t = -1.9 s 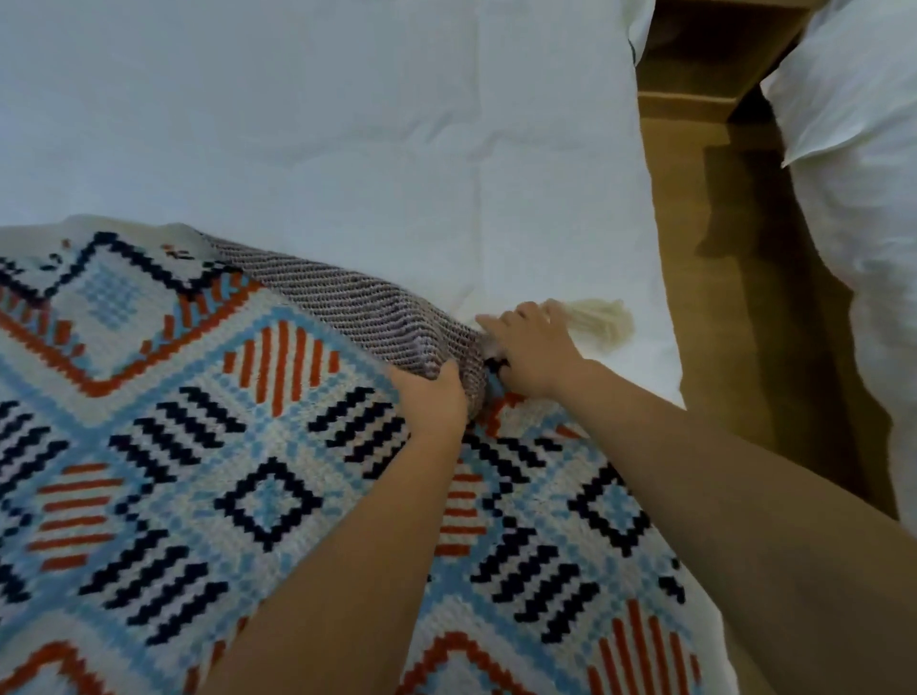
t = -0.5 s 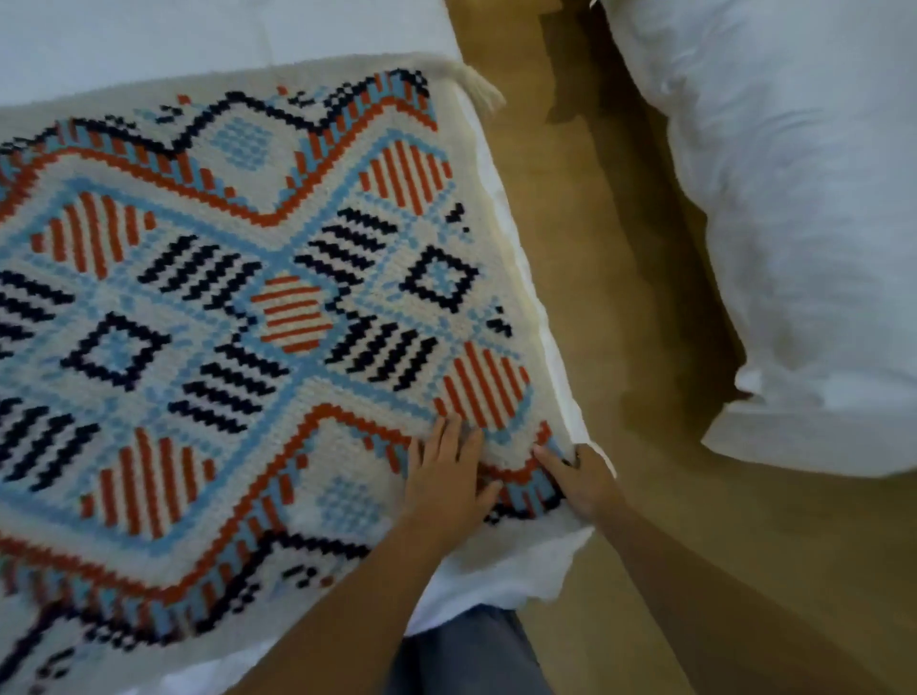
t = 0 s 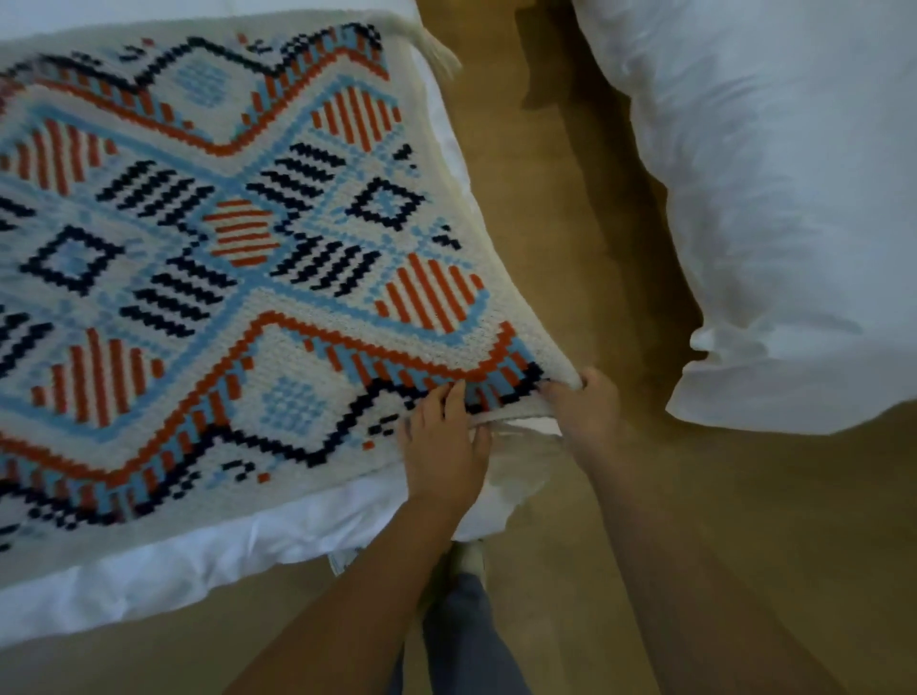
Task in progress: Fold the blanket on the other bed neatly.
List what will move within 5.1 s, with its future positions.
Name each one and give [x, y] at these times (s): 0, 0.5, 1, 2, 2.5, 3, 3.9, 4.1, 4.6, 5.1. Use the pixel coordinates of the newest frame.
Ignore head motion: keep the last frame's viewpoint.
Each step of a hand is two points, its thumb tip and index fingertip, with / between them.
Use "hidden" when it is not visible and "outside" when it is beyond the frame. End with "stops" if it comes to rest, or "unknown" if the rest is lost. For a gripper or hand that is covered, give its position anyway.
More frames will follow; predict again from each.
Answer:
patterned knit blanket with tassels: [186, 265] [162, 296] [32, 316] outside outside outside outside outside outside outside
left hand: [482, 416]/[452, 371] [383, 452]/[386, 416] [388, 348]/[386, 369] outside outside outside outside outside outside outside
right hand: [539, 381]/[552, 385] [540, 381]/[550, 395] [342, 411]/[343, 390] outside outside outside outside outside outside outside

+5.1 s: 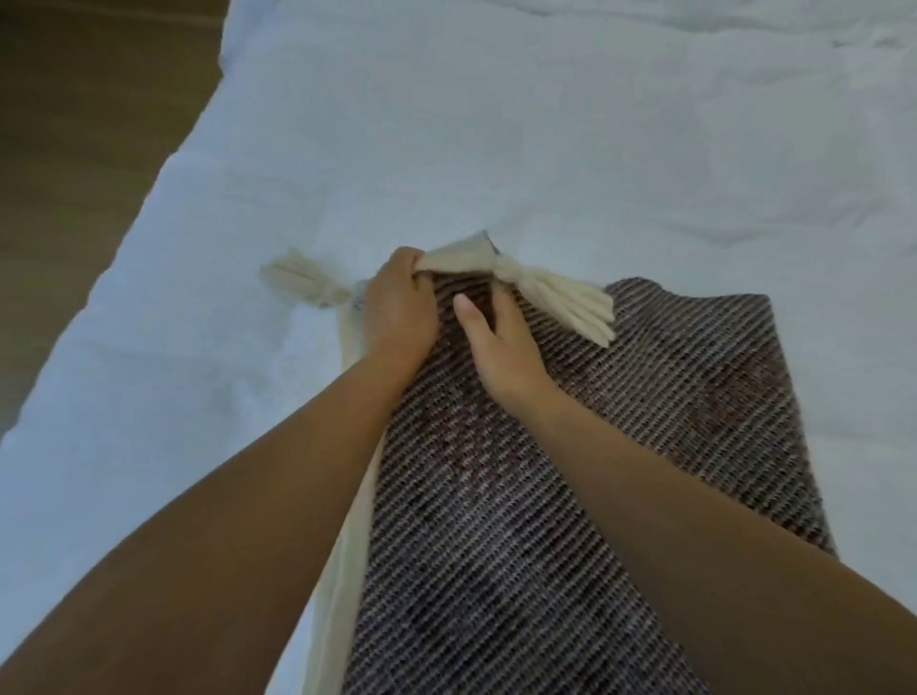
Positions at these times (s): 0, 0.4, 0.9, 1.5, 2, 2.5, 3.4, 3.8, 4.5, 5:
patterned knit blanket with tassels: [559, 494] [519, 457] [522, 427] [542, 473] [574, 636] outside outside outside [613, 582] [560, 444]
left hand: [413, 264]/[425, 266] [331, 305]/[338, 326] [334, 251]/[333, 267] [314, 338]/[330, 349] [368, 676]/[331, 675] outside outside outside [179, 650]/[182, 604] [355, 267]/[365, 271]
right hand: [458, 288]/[477, 260] [330, 339]/[357, 299] [332, 329]/[345, 258] [325, 401]/[339, 349] outside/[424, 657] outside outside outside outside [815, 295]/[806, 297]

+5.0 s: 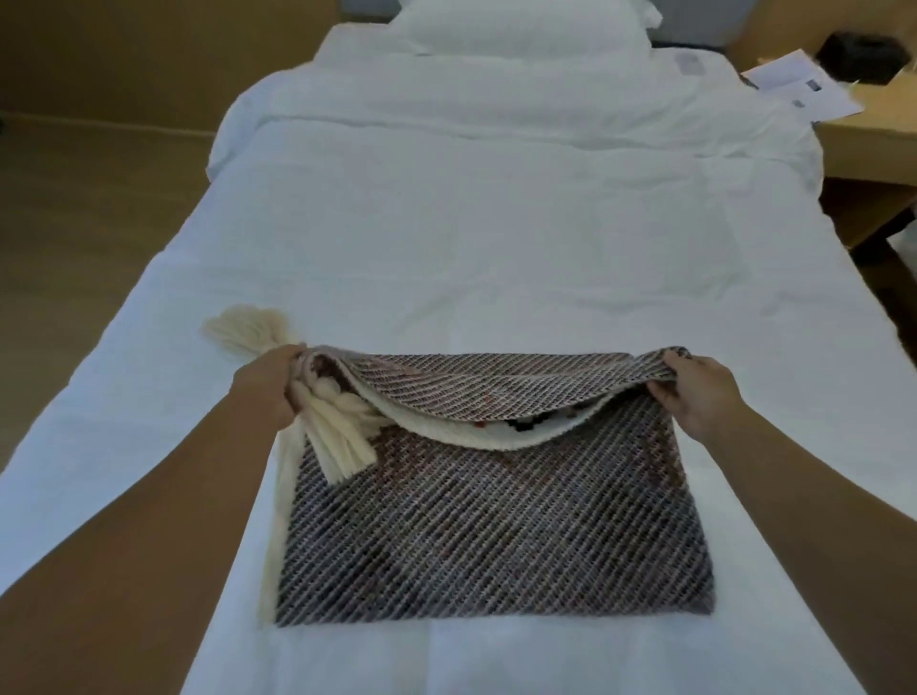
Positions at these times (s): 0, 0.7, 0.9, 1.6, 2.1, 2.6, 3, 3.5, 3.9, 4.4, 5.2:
patterned knit blanket with tassels: [487, 487] [495, 475] [489, 470] [485, 460] [482, 486] [490, 486] stops
left hand: [307, 346]/[314, 350] [318, 367]/[309, 363] [328, 439]/[300, 440] [291, 545]/[277, 594] [261, 629]/[254, 645] [343, 648]/[320, 587] outside outside outside outside [181, 447]/[224, 445]
right hand: [664, 354]/[662, 356] [624, 360]/[658, 348] [630, 437]/[643, 443] [671, 515]/[674, 542] [674, 564]/[694, 565] [461, 632]/[466, 567] outside outside outside outside [163, 522]/[227, 526]

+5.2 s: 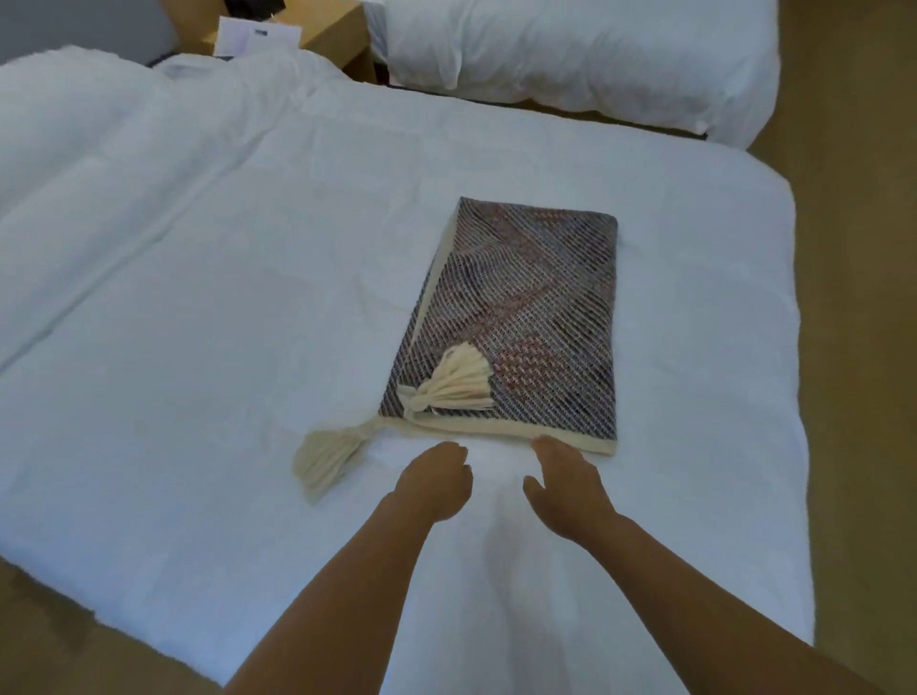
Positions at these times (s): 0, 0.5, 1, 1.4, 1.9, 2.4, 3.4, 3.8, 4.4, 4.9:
patterned knit blanket with tassels: [516, 318] [516, 318] [517, 316] [518, 317] [510, 372] [506, 413] [511, 423] [510, 414] [508, 406] [507, 485]
left hand: [465, 461]/[461, 446] [414, 411]/[394, 394] [403, 414]/[396, 371] [407, 417]/[423, 374] [391, 507]/[403, 459] [424, 548]/[411, 486] [442, 297]/[433, 305] [456, 274]/[433, 281] [439, 326]/[430, 309] [372, 540]/[363, 537]
right hand: [524, 470]/[532, 430] [484, 440]/[499, 402] [542, 408]/[577, 392] [584, 414]/[596, 421] [597, 508]/[604, 511] [595, 550]/[623, 532] [564, 320]/[590, 296] [561, 301]/[607, 280] [614, 343]/[622, 337] [660, 579]/[665, 568]

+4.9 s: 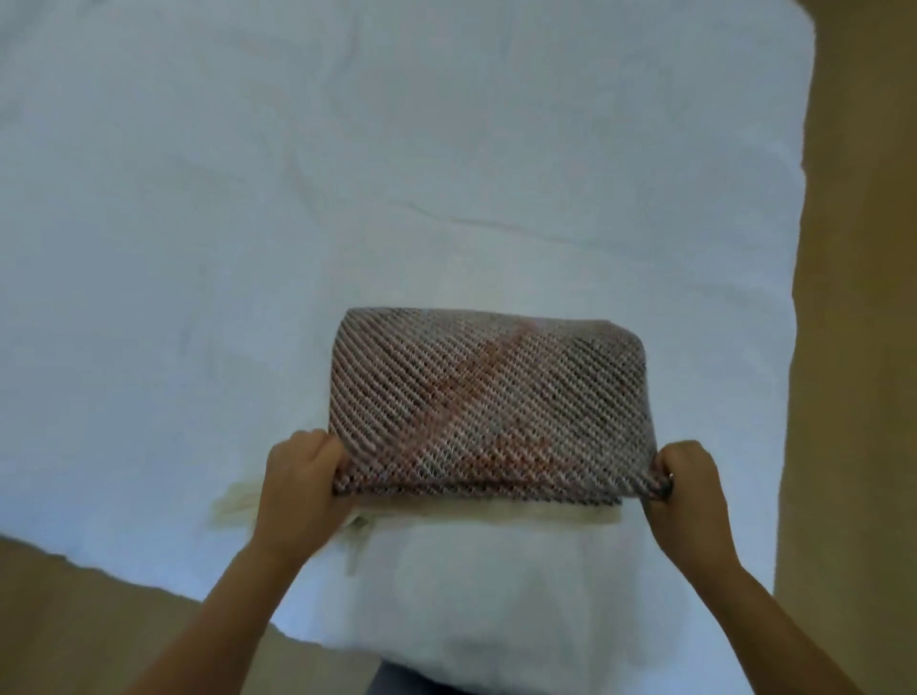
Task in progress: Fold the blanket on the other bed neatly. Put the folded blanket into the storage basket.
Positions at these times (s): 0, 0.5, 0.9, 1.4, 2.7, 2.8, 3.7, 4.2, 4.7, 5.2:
patterned knit blanket with tassels: [490, 406] [480, 427] [480, 427] [480, 427] [500, 457] [530, 498] hidden hidden hidden hidden
left hand: [342, 479]/[330, 477] [423, 454]/[400, 406] [459, 454]/[419, 392] [486, 345]/[477, 314] [437, 431]/[429, 395] [465, 453]/[456, 406] unknown
right hand: [651, 487]/[663, 482] [587, 478]/[598, 450] [526, 423]/[540, 378] [495, 363]/[508, 322] [601, 465]/[636, 468] [657, 528]/[696, 531] unknown

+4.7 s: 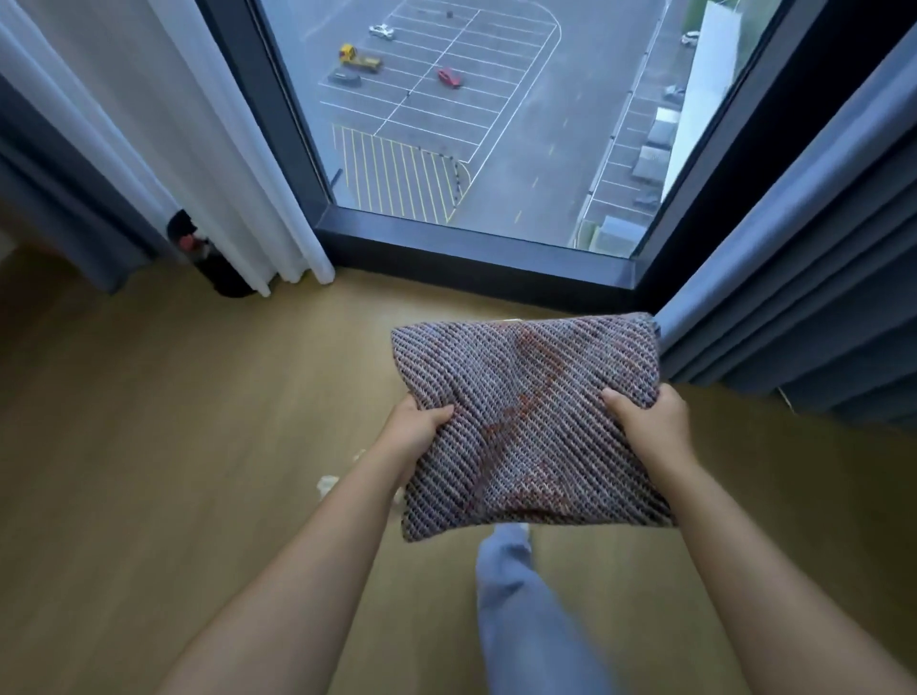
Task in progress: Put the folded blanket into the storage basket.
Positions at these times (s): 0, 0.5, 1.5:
patterned knit blanket with tassels: [530, 423] [520, 281] [474, 351]
left hand: [452, 407]/[448, 392] [472, 310]/[471, 305] [454, 355]/[434, 328]
right hand: [602, 387]/[624, 384] [562, 272]/[574, 270] [502, 358]/[516, 320]

